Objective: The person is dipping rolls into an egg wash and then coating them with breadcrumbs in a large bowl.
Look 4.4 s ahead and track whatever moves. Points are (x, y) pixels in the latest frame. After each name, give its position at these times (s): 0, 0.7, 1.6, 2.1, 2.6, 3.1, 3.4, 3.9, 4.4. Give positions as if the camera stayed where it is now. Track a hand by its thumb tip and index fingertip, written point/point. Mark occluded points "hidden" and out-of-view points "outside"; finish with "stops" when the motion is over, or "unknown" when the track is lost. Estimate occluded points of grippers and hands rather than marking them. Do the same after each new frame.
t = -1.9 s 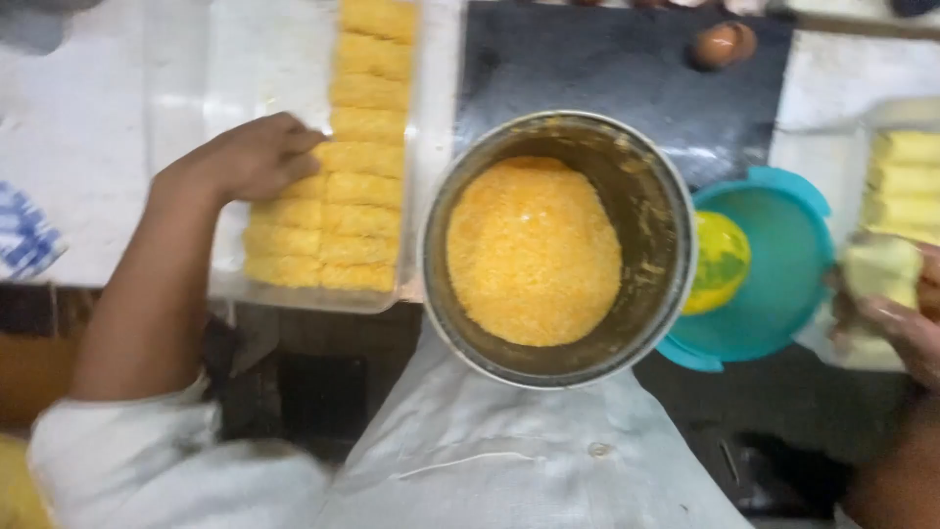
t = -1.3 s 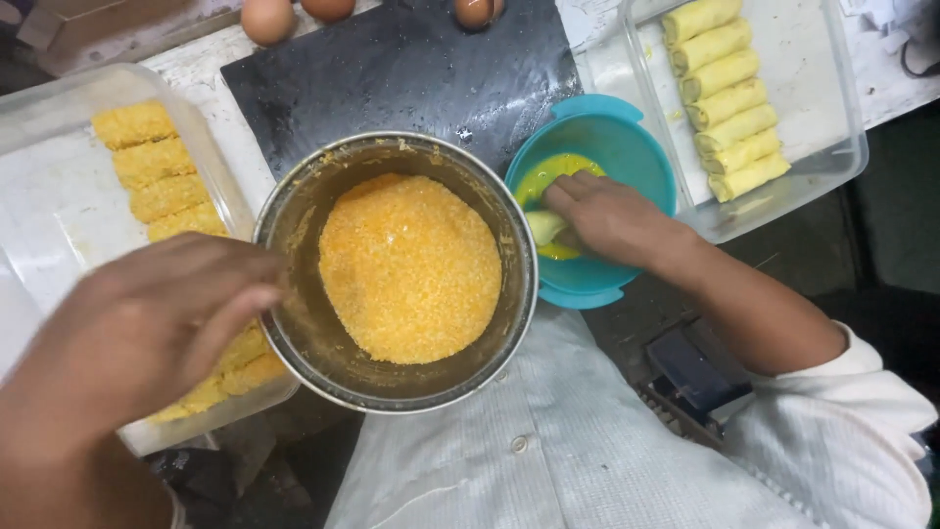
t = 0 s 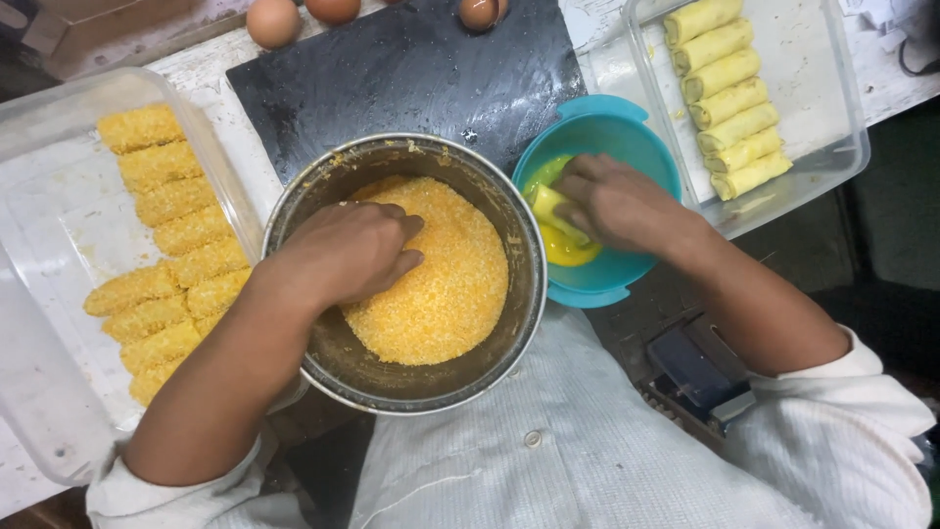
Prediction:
yellow filled roll: (558, 212) (573, 209) (595, 198) (635, 169) (563, 228) (434, 308) (443, 305) (460, 299) (479, 292)
left hand: (414, 254)/(405, 247) (410, 254)/(404, 244) (405, 254)/(397, 244) (403, 256)/(392, 246) (379, 237)/(394, 225) (483, 258)/(486, 242) (423, 308)/(453, 275) (430, 329)/(448, 249) (489, 343)/(483, 274)
right hand: (561, 216)/(559, 198) (576, 217)/(567, 185) (581, 230)/(557, 195) (638, 192)/(636, 139) (549, 260)/(550, 229) (606, 278)/(601, 293) (647, 233)/(637, 248) (810, 139)/(800, 145) (735, 63)/(728, 17)

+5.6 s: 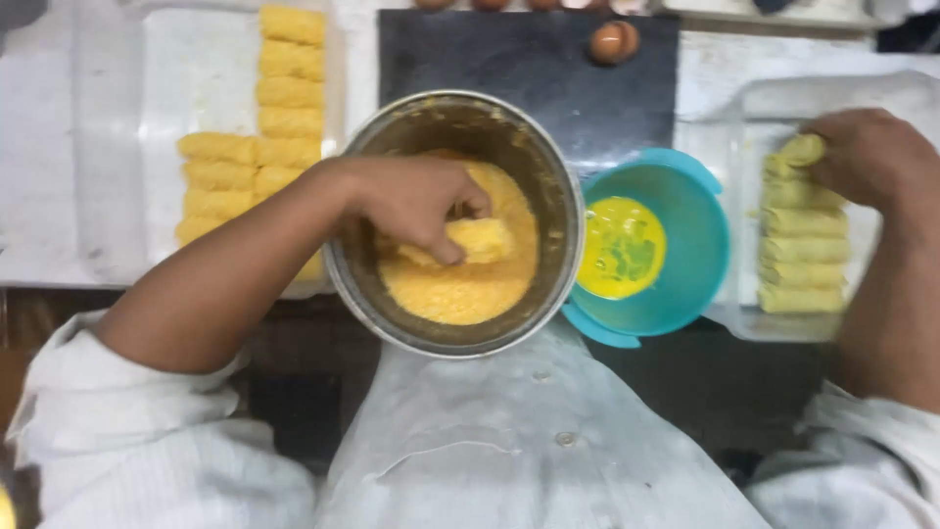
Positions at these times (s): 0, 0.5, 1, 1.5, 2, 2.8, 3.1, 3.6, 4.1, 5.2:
yellow filled roll: (463, 242) (160, 107) (197, 118) (222, 115) stops
yellow filled roll: (797, 153) (743, 170) (682, 189) (612, 211) (614, 212) (592, 253) (636, 206) (616, 239) (661, 243) (667, 251)
left hand: (452, 260)/(467, 234) (177, 123)/(148, 93) (178, 128)/(213, 101) (235, 101)/(234, 53) (467, 231)/(489, 205) (458, 215)/(472, 199) (454, 216)/(469, 197) (449, 215)/(466, 194) (447, 214)/(461, 193) (440, 193)/(458, 185)

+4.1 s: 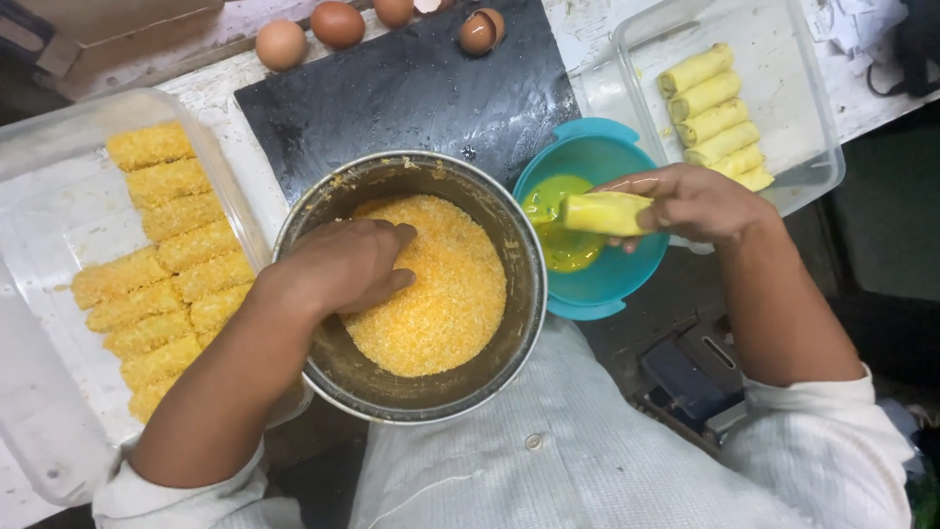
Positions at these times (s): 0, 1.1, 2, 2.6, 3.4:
yellow filled roll: (608, 213) (618, 230) (518, 287) (464, 318) (451, 261)
left hand: (404, 277)/(406, 246) (387, 259)/(400, 239) (458, 314)/(493, 289) (435, 348)/(474, 267) (454, 273)/(437, 239)
right hand: (635, 226)/(590, 206) (654, 197)/(641, 198) (661, 236)/(656, 233) (697, 221)/(688, 215) (687, 101)/(686, 59)

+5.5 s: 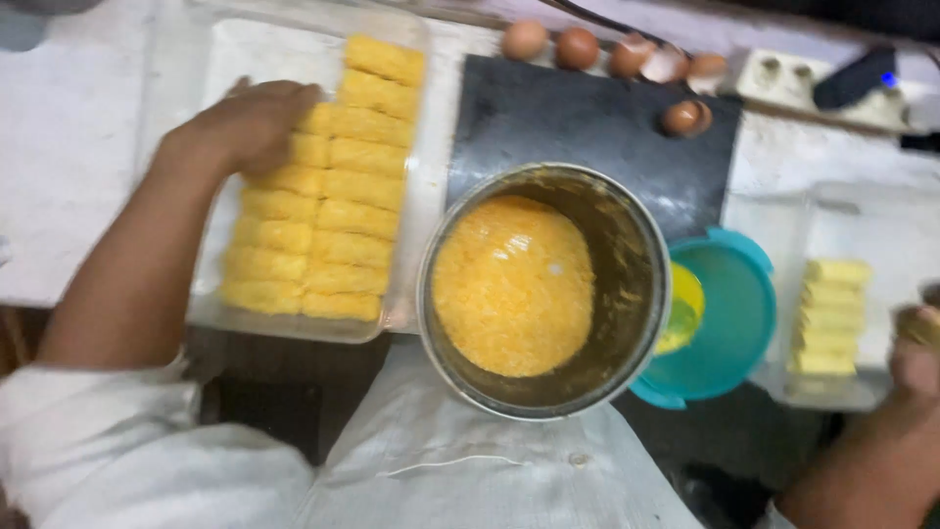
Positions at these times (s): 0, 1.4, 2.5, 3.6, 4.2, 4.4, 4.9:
yellow filled roll: (919, 329) (664, 295) (734, 346) (748, 350) (553, 342) (551, 334) (551, 334)
left hand: (255, 136)/(314, 93) (559, 288)/(561, 268) (552, 278)/(556, 255) (533, 248)/(555, 244) (536, 255)/(573, 239) (583, 280)/(601, 262) (526, 292)/(539, 295)
right hand: (891, 295)/(876, 239) (680, 319)/(691, 295) (744, 373)/(721, 328) (803, 351)/(790, 325) (629, 412)/(621, 395) (728, 415)/(723, 402) (760, 361)/(756, 357)

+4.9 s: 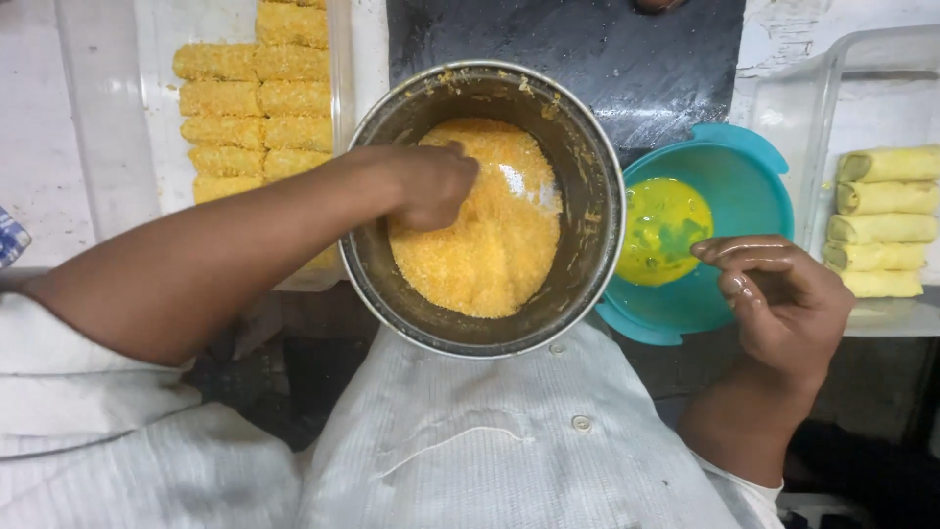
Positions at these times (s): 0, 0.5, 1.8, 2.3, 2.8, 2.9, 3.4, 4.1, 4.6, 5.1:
yellow filled roll: (488, 262) hidden (493, 223) (353, 123) (214, 24) (213, 24) (241, 21) (214, 17) stops
yellow filled roll: (889, 165) (889, 165) (888, 164) (871, 198) (845, 249) (839, 263) (685, 196) (641, 220) (641, 218) (645, 259)
left hand: (450, 217)/(477, 221) (542, 282)/(512, 210) (497, 245)/(496, 203) unknown
right hand: (727, 271)/(725, 267) (753, 271)/(757, 262) (876, 193)/(880, 165) unknown

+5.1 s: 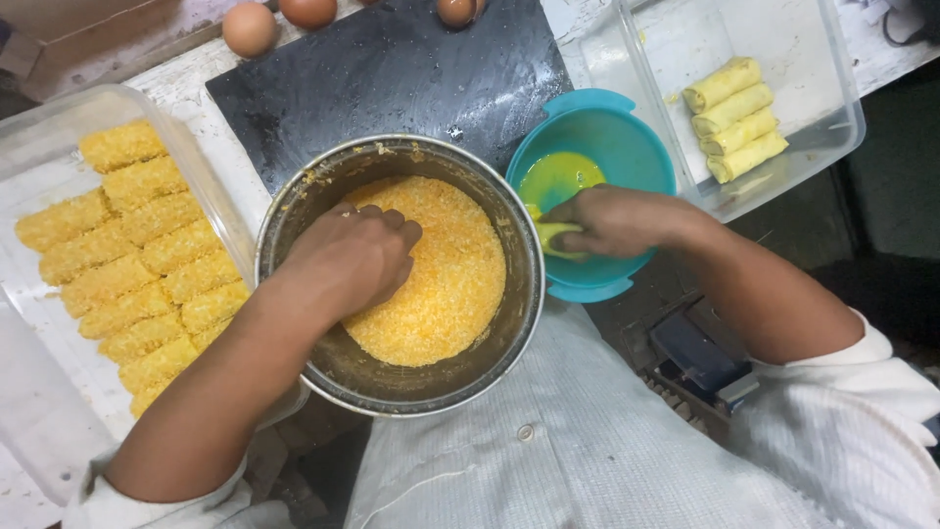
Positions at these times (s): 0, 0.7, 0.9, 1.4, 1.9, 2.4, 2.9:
yellow filled roll: (560, 238) (568, 207) (584, 194) (594, 228) (439, 309) (456, 292) (472, 276)
left hand: (401, 262)/(395, 253) (393, 268)/(389, 256) (392, 268)/(387, 256) (387, 252)/(396, 231) (472, 240)/(467, 220) (455, 351)/(472, 275) (497, 284)/(465, 273)
right hand: (559, 234)/(547, 228) (555, 231)/(539, 200) (585, 214)/(576, 178) (597, 226)/(583, 210) (595, 319)/(579, 315) (648, 217)/(644, 207) (771, 98)/(773, 75)

